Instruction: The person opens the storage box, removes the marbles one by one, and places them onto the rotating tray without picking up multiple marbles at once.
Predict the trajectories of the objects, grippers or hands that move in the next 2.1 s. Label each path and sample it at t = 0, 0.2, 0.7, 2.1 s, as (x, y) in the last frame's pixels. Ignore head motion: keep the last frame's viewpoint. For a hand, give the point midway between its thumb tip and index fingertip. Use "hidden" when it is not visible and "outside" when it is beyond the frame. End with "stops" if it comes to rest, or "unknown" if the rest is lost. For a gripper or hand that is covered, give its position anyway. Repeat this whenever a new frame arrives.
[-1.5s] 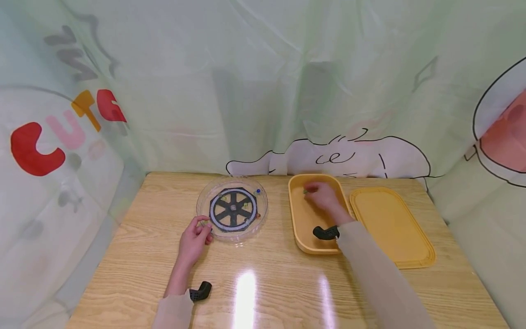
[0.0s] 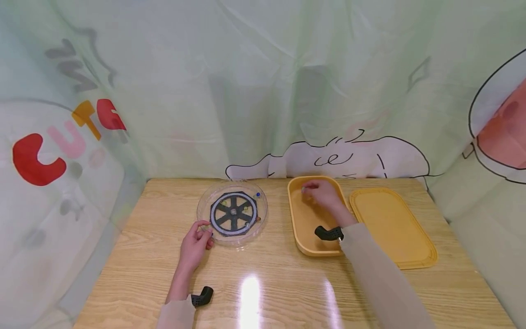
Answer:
small green glass marble: hidden (304, 187) (298, 183) (246, 210)
right hand: (315, 189) (315, 185) (309, 183) (260, 212)

